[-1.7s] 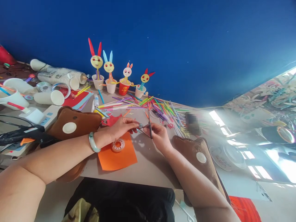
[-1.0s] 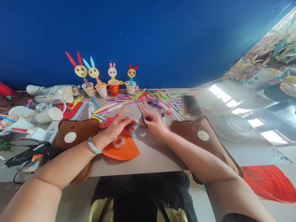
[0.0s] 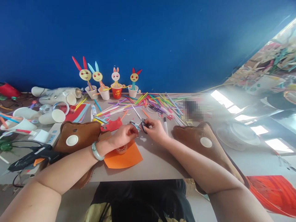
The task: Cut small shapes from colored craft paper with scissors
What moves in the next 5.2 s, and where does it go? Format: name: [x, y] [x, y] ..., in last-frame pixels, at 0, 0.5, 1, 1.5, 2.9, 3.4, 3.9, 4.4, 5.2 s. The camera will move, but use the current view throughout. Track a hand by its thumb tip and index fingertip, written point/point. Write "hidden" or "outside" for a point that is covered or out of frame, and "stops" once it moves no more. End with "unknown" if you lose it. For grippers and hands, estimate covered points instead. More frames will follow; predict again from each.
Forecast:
black-handled scissors: [141, 120] [139, 124] [139, 122] [144, 120] [148, 118] [145, 122] [139, 127] [140, 126] [143, 122]
small light blue paper piece: [137, 128] [137, 125] [138, 126] [138, 126] [130, 117] stops
left hand: [138, 134]/[137, 134] [138, 127]/[136, 126] [140, 129]/[137, 127] [136, 123]/[136, 129] [132, 118]/[131, 122] [131, 116]/[130, 120] stops
right hand: [141, 126]/[145, 129] [141, 128]/[143, 130] [141, 129]/[144, 131] [139, 124]/[144, 128] [140, 124]/[138, 127] [138, 128]/[139, 129] [133, 134]/[139, 136] [134, 132]/[138, 134] [137, 127]/[139, 131]

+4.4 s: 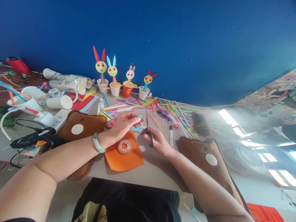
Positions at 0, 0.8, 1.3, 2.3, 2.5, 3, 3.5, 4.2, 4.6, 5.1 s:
right hand: [142, 135]/[144, 137] [145, 130]/[145, 134] [146, 130]/[148, 136] [143, 133]/[148, 139] [143, 135]/[145, 137] stops

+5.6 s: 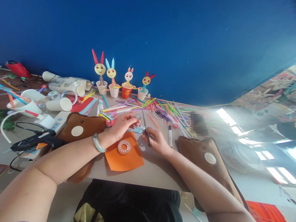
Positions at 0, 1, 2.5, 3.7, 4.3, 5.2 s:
black-handled scissors: [146, 129] [155, 125] [145, 132] stops
small light blue paper piece: [138, 117] [145, 130] [140, 118] stops
left hand: [139, 117]/[139, 122] [146, 132]/[144, 134] [141, 120]/[140, 123] stops
right hand: [142, 135]/[145, 138] [147, 130]/[149, 132] [140, 139]/[142, 140] [141, 138]/[144, 141] stops

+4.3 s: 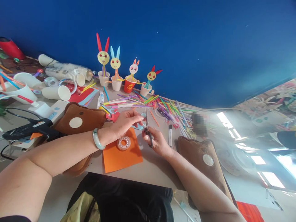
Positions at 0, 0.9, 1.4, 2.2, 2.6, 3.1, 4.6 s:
right hand: [143, 135]/[145, 138] [144, 136]/[147, 139] [145, 138]/[147, 139] [147, 139]/[147, 140] stops

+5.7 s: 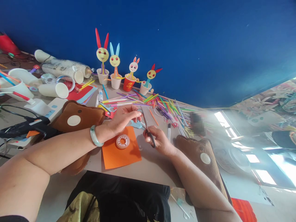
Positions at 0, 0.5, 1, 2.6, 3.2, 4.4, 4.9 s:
black smartphone: [197, 125] [197, 125] [197, 125] [196, 118] [183, 108] [160, 150] [161, 165]
left hand: [141, 112]/[138, 117] [141, 111]/[137, 116] [140, 111]/[137, 115] [136, 116]/[134, 111] [143, 126]/[143, 123] [153, 174]/[160, 149] [149, 186]/[159, 165]
right hand: [144, 138]/[148, 141] [144, 138]/[147, 140] [143, 138]/[147, 140] [191, 120]/[199, 121] [176, 118]/[193, 113] [158, 169]/[164, 147] [178, 177]/[174, 166]

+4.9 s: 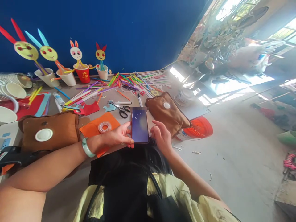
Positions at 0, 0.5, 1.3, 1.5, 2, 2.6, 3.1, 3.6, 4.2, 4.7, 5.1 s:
black smartphone: [140, 125] [139, 124] [139, 125] [138, 124] [139, 123] [139, 120] [137, 117] [136, 114] [142, 105] hidden hidden
left hand: [136, 142]/[140, 126] [136, 141]/[139, 127] [136, 141]/[139, 126] [136, 141]/[139, 126] [136, 140]/[139, 125] [137, 138]/[138, 121] [135, 135]/[136, 117] [135, 134]/[134, 116] [134, 124]/[131, 108] [130, 121]/[129, 110] [130, 125]/[133, 120]
right hand: [154, 125]/[151, 122] [141, 153]/[150, 146] [135, 160]/[140, 143] [136, 159]/[140, 142] [145, 155]/[148, 143] [151, 149]/[153, 138] [149, 148]/[150, 137] [143, 150]/[146, 138] [145, 153]/[148, 135] [142, 165]/[143, 146] [138, 164]/[138, 147]

